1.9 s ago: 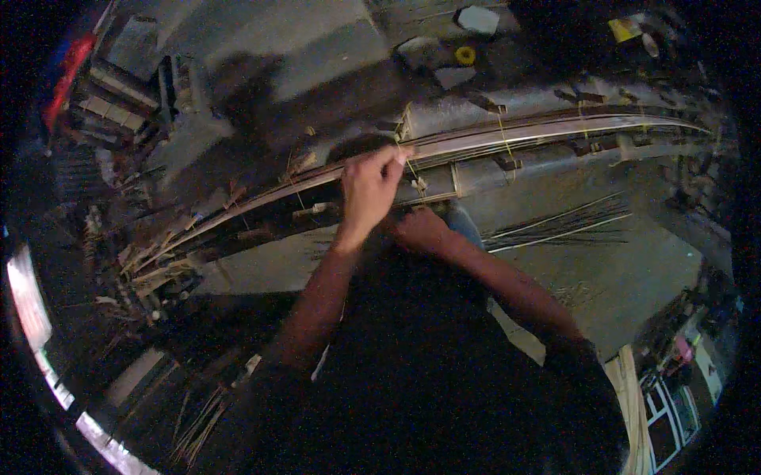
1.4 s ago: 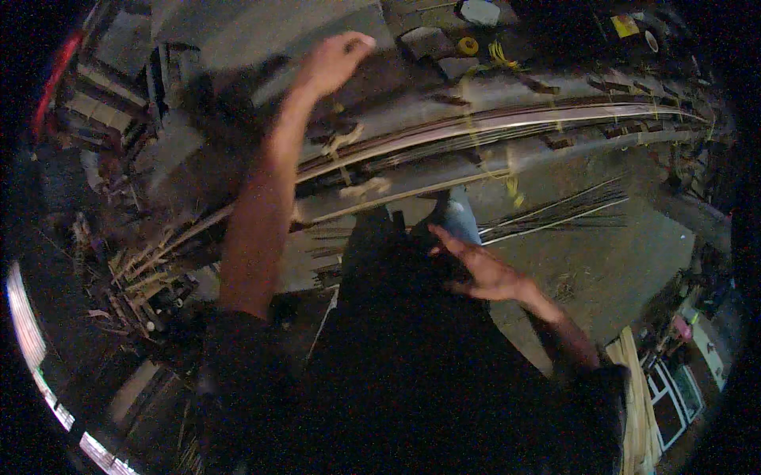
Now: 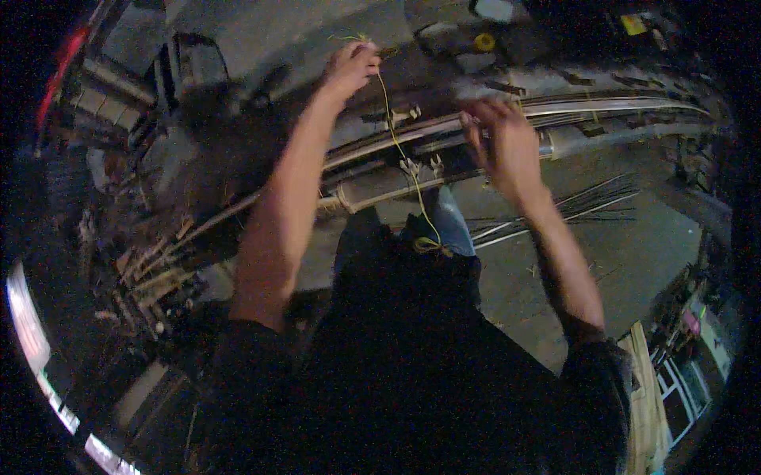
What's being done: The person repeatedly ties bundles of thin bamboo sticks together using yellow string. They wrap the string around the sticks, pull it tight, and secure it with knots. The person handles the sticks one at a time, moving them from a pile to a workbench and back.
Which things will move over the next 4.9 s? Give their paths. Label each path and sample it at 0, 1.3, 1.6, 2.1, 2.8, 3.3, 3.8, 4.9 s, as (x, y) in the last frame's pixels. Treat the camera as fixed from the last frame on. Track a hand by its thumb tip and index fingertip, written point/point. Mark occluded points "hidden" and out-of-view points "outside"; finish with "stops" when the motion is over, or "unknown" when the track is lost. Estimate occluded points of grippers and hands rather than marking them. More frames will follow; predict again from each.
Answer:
yellow string: (396, 140) hidden (419, 146) (419, 146) (419, 146) (419, 146) (419, 146) hidden
yellow string: hidden (281, 158) (320, 188) (300, 146) (309, 188) stops
yellow string: hidden (230, 217) (230, 217) hidden hidden (199, 202) (241, 224) (214, 234)
yellow string: hidden (194, 242) (194, 242) (194, 242) (194, 242) (194, 242) hidden (166, 319)
left hand: (377, 46)/(378, 57) (330, 172)/(324, 166) (309, 182)/(313, 176) (272, 83)/(279, 83) (198, 173)/(198, 157) (266, 197)/(268, 186) (223, 193)/(236, 198) (195, 248)/(187, 233)
right hand: (456, 137)/(457, 129) (276, 108)/(279, 98) (321, 267)/(312, 260) (336, 210)/(329, 201) (316, 272)/(319, 264) (196, 182)/(192, 171) (270, 270)/(264, 260) (165, 290)/(170, 283)

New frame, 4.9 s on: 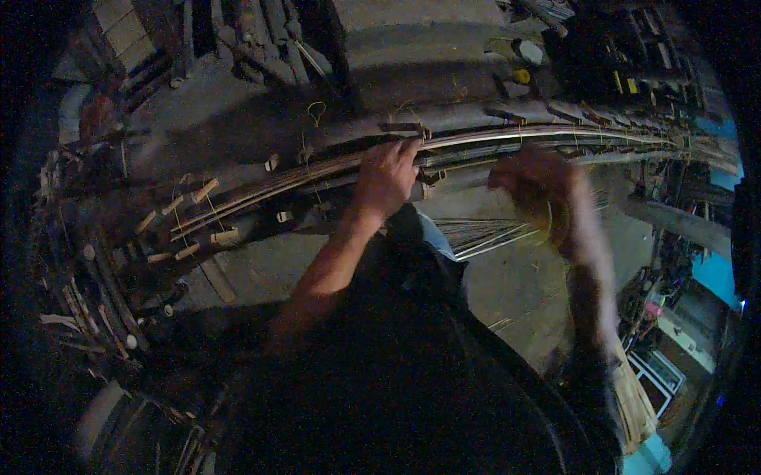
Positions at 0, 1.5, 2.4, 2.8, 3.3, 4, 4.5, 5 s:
yellow string: (541, 216) (424, 150) (424, 150) (424, 150) (231, 193) (301, 164) (291, 164) (296, 157)
yellow string: (312, 178) (312, 178) (324, 200) (304, 161) (185, 153) (269, 219) (292, 219) (300, 215)
left hand: (418, 159)/(412, 135) (339, 94)/(347, 89) (309, 172)/(311, 172) (284, 64)/(287, 77) (168, 112)/(191, 115) (266, 227)/(265, 218) (279, 214)/(277, 205) (284, 201)/(283, 192)
right hand: (470, 186)/(460, 181) (351, 251)/(356, 229) (326, 267)/(317, 257) (424, 190)/(414, 177) (314, 274)/(315, 270) (292, 241)/(292, 234) (299, 211)/(299, 198) (306, 203)/(311, 191)

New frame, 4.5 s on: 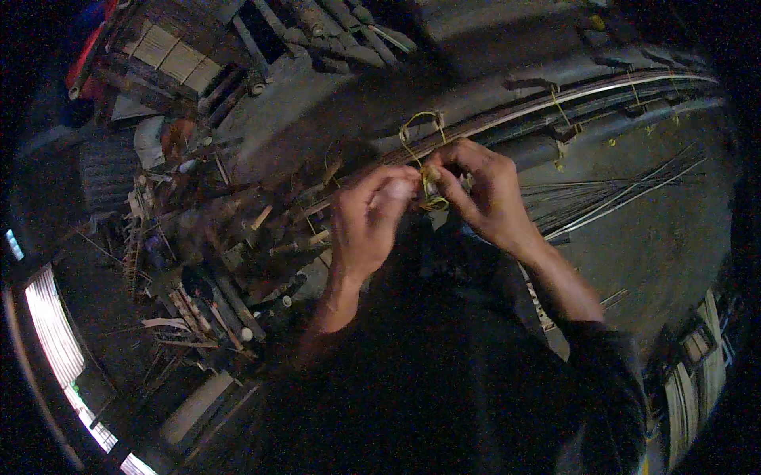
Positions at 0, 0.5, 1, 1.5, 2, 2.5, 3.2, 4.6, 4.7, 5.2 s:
yellow string: (419, 131) (422, 123) (419, 116) (417, 121) (423, 127) (438, 130) (450, 159) stops
yellow string: (428, 190) (435, 185) (416, 178) (414, 171) (408, 172) (403, 208) (348, 203) (375, 185) (383, 182) (425, 190)
left hand: (415, 185)/(410, 176) (417, 171)/(414, 162) (410, 189)/(407, 175) (410, 180)/(408, 178) (414, 180)/(413, 170) (385, 186)/(393, 183) (316, 204)/(316, 195) (325, 87)/(335, 91) (314, 88)/(315, 85) (319, 213)/(320, 205)
right hand: (436, 180)/(433, 166) (440, 171)/(444, 158) (428, 190)/(427, 165) (424, 175)/(432, 163) (431, 173)/(430, 174) (470, 145)/(473, 145) (402, 272)/(395, 258) (396, 264)/(394, 254) (403, 270)/(395, 253) (399, 261)/(406, 250)

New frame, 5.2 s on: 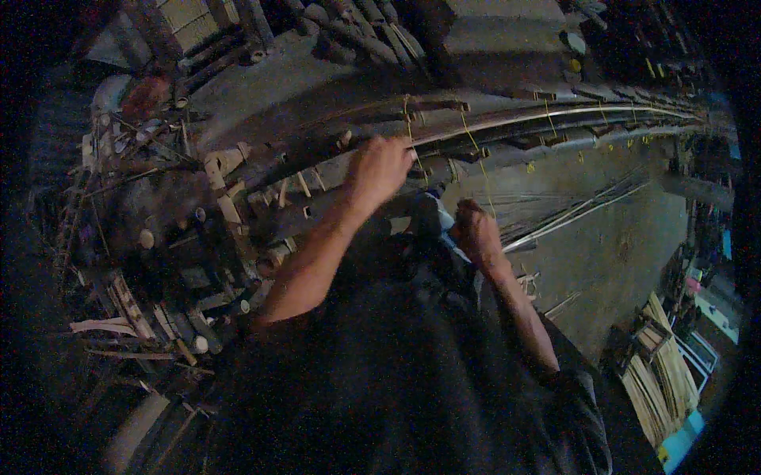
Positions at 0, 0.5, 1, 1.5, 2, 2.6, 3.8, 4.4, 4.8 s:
yellow string: (478, 160) hidden hidden hidden (556, 126) stops
yellow string: (413, 142) (368, 122) (417, 110) (412, 108) (414, 158) (402, 177) (470, 136) stops
left hand: (409, 149)/(402, 144) (405, 148)/(396, 146) (414, 151)/(408, 151) (417, 150)/(407, 146) (417, 151)/(417, 148) (383, 66)/(369, 57) (391, 58)/(397, 54) (415, 115)/(409, 109) (389, 145)/(388, 135)
right hand: (450, 227)/(454, 218) (339, 92)/(337, 82) (410, 43)/(418, 50) (431, 62)/(437, 60) (411, 209)/(411, 215) (472, 66)/(458, 73) (693, 238)/(676, 260) (511, 245)/(500, 269) (445, 184)/(440, 170)

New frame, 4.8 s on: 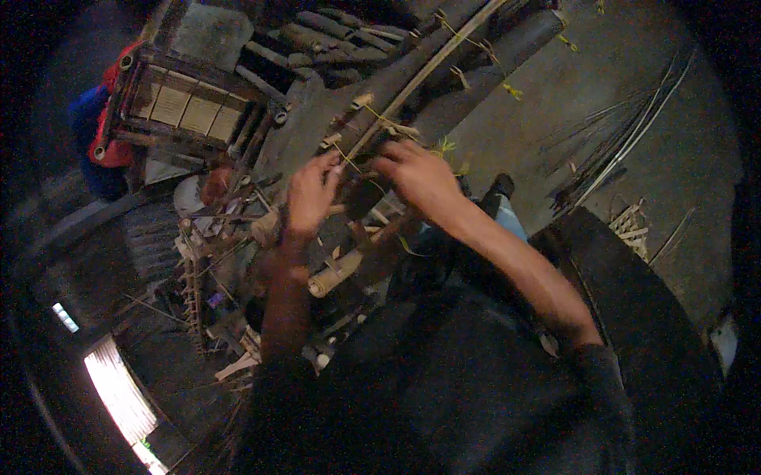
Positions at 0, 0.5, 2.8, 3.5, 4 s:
left hand: (333, 169)/(332, 160) (348, 185)/(349, 172) unknown
right hand: (392, 175)/(384, 164) (344, 178)/(343, 171) (618, 170)/(617, 173) unknown

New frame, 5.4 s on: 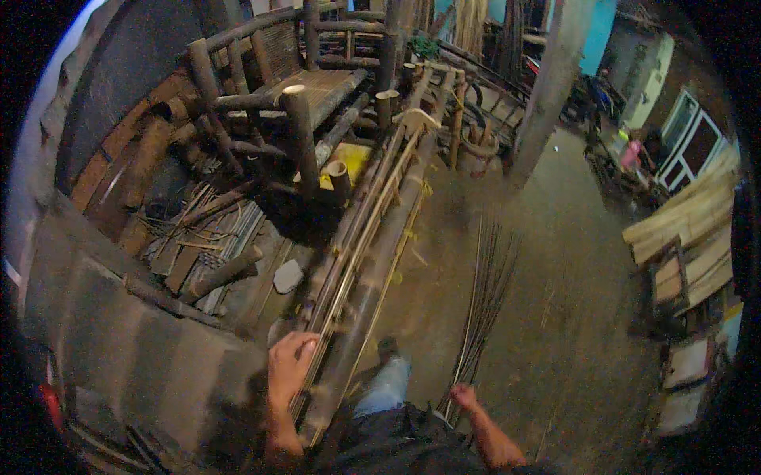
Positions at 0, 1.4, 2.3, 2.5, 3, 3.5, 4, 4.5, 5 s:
long thin bamboo stick: (339, 273) (382, 179) (375, 203) (378, 206) (373, 217) (373, 217) (385, 182) (393, 173) (389, 174)
yellow string: hidden hidden (390, 137) (381, 141) (407, 181) (387, 174) (386, 188) stops
yellow string: hidden hidden hidden hidden (406, 121) (406, 121) (406, 121) (366, 134) (409, 162)
left hand: (312, 345)/(315, 339) (394, 181)/(390, 183) (401, 165)/(396, 168) (403, 167)/(396, 167) (381, 140)/(380, 149) (361, 161)/(363, 168) (415, 140)/(410, 143) stops
right hand: (452, 383)/(453, 390) (416, 111)/(412, 114) (407, 132)/(402, 138) (365, 132)/(359, 138) (433, 212)/(425, 217) (406, 156)/(402, 158) (454, 161)/(449, 162) (384, 111)/(380, 118) (443, 166)/(440, 173)

